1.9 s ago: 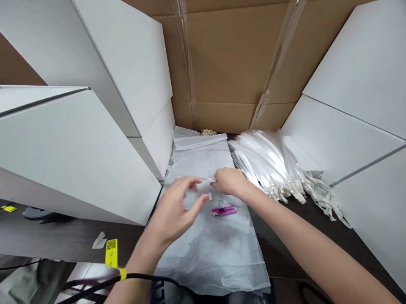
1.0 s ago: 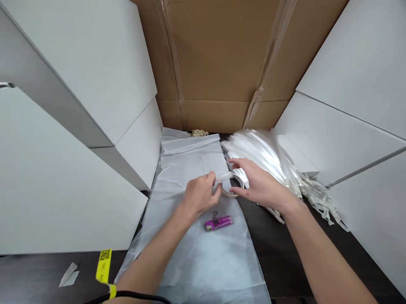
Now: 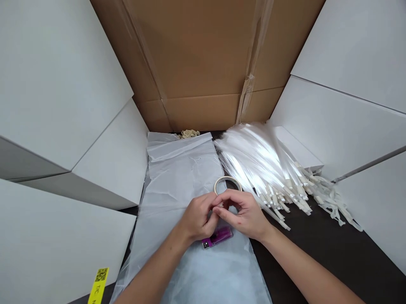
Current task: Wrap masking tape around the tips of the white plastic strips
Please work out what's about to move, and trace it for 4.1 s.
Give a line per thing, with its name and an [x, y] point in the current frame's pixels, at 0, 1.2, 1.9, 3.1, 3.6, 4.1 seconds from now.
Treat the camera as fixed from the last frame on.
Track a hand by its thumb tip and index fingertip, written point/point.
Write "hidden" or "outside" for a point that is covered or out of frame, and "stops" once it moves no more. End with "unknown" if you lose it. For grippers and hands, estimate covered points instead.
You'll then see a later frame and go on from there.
bundle of white plastic strips: [181, 211] [175, 153] [176, 151] [185, 121] [175, 168] [218, 158]
left hand: [219, 208]/[221, 211] [201, 155]/[203, 155] [201, 150]/[203, 149] [198, 116]/[190, 124] [212, 180]/[211, 186] unknown
right hand: [216, 209]/[215, 206] [236, 197]/[232, 193] [232, 195]/[228, 195] [193, 153]/[192, 145] [229, 124]/[213, 139] [199, 180]/[229, 184]

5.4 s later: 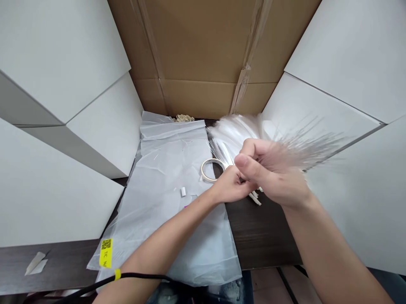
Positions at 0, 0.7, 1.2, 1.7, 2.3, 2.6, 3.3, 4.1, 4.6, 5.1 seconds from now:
masking tape roll: [213, 170] [213, 170] [213, 170] [213, 170] [211, 171] [210, 171] [214, 160] [206, 161] stops
bundle of white plastic strips: [263, 162] [259, 162] [175, 151] [174, 181] [167, 176] [160, 171] [155, 173] [161, 175] stops
right hand: [236, 156]/[253, 171] [226, 167]/[250, 182] [238, 159]/[234, 145] [195, 186]/[202, 192] [202, 176]/[212, 185] [210, 172]/[213, 171] [210, 165]/[211, 168] [199, 166]/[208, 179] [200, 167]/[205, 170] [201, 167]/[204, 158]

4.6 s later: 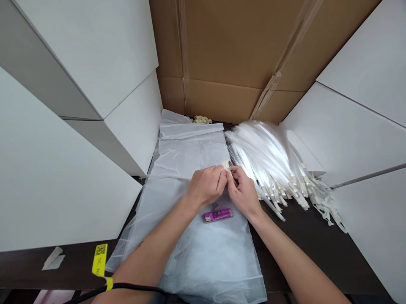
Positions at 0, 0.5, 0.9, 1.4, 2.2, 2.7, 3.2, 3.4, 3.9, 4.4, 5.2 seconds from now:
masking tape roll: [228, 167] [230, 170] [229, 169] [229, 169] [231, 175] [225, 168] [226, 161] [233, 157] [224, 168] [223, 162] [215, 169]
bundle of white plastic strips: [184, 178] [183, 179] [184, 178] [183, 178] [184, 179] [184, 183] [184, 186] [186, 187] [185, 194] [177, 183] [172, 175]
left hand: [224, 172]/[220, 182] [223, 174]/[218, 183] [220, 175]/[220, 184] [226, 176]/[225, 173] [223, 170]/[222, 176] [224, 166]/[222, 176] [230, 173]/[225, 185] [238, 179]/[230, 193] [238, 191]/[229, 202] [211, 172]/[209, 179] [205, 161]/[209, 163]
right hand: [226, 173]/[229, 176] [228, 174]/[233, 164] [229, 176]/[224, 173] [231, 176]/[226, 173] [226, 173]/[227, 180] [227, 171]/[224, 184] [230, 175]/[225, 182] [234, 177]/[225, 175] [232, 184]/[220, 181] [229, 192]/[217, 183] [210, 177]/[209, 181]

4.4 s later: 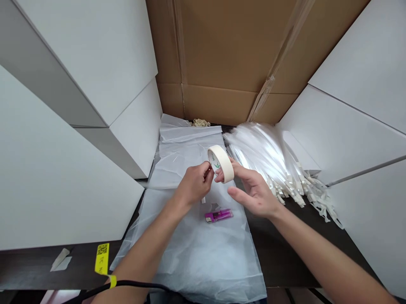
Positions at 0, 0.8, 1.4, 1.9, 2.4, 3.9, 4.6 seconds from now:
masking tape roll: [221, 163] [213, 170] [211, 165] [211, 162] [206, 170] [212, 173] [211, 172]
bundle of white plastic strips: [178, 184] [173, 177] [174, 186] [173, 191] [174, 192] [170, 181] [172, 188]
left hand: [210, 173]/[209, 180] [204, 163]/[208, 165] [208, 165]/[207, 176] [216, 173]/[211, 189] [218, 181]/[222, 190] [202, 165]/[207, 164] [207, 168]/[206, 178]
right hand: [227, 191]/[215, 183] [209, 178]/[208, 182] [210, 167]/[212, 179] [213, 173]/[209, 179] [213, 180]/[208, 178] [211, 179]/[208, 178] [207, 169]/[211, 182]

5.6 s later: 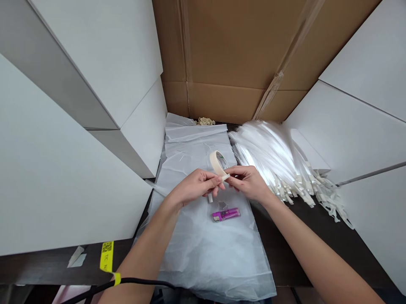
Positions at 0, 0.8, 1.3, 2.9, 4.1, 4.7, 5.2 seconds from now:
masking tape roll: [218, 164] [217, 177] [223, 180] hidden [260, 193] stops
purple lighter: [226, 215] [226, 215] [226, 215] [226, 215] [226, 215] [226, 215] [227, 204]
bundle of white plastic strips: [182, 193] [183, 194] [179, 186] [206, 169] [184, 194] [181, 193] [184, 190]
left hand: [227, 177]/[223, 192] [226, 191]/[223, 197] [209, 166]/[211, 174] [264, 164]/[246, 174] [217, 177]/[216, 194] [215, 173]/[217, 182] [216, 177]/[214, 184]
right hand: [224, 178]/[218, 176] [230, 181]/[218, 187] [237, 193]/[227, 200] unknown

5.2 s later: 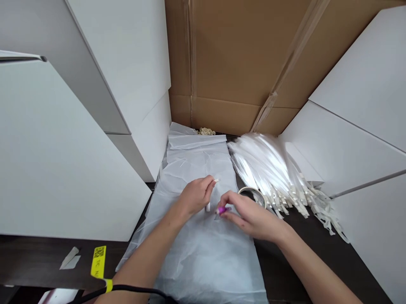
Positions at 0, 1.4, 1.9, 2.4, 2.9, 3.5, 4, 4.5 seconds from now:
purple lighter: [224, 210] [232, 182] [231, 183] [231, 184] [230, 184] [231, 187] [230, 206] [228, 226]
bundle of white plastic strips: [184, 194] [191, 180] [190, 180] [190, 180] [188, 180] [186, 180] [184, 184] [185, 185]
small white cap: [208, 207] [208, 207] [208, 207] [208, 207] [208, 207] [208, 207] [221, 196] [235, 185]
left hand: [215, 183]/[213, 190] [221, 177]/[214, 185] [221, 178]/[214, 186] [221, 179]/[213, 187] [219, 178]/[212, 186] [219, 176]/[213, 185] [217, 177]/[214, 186] [219, 182]/[215, 188]
right hand: [223, 213]/[224, 210] [232, 178]/[231, 189] [231, 179]/[231, 190] [231, 178]/[231, 190] [231, 179]/[232, 192] [230, 187]/[229, 195] [207, 205]/[213, 207] [232, 186]/[238, 183]

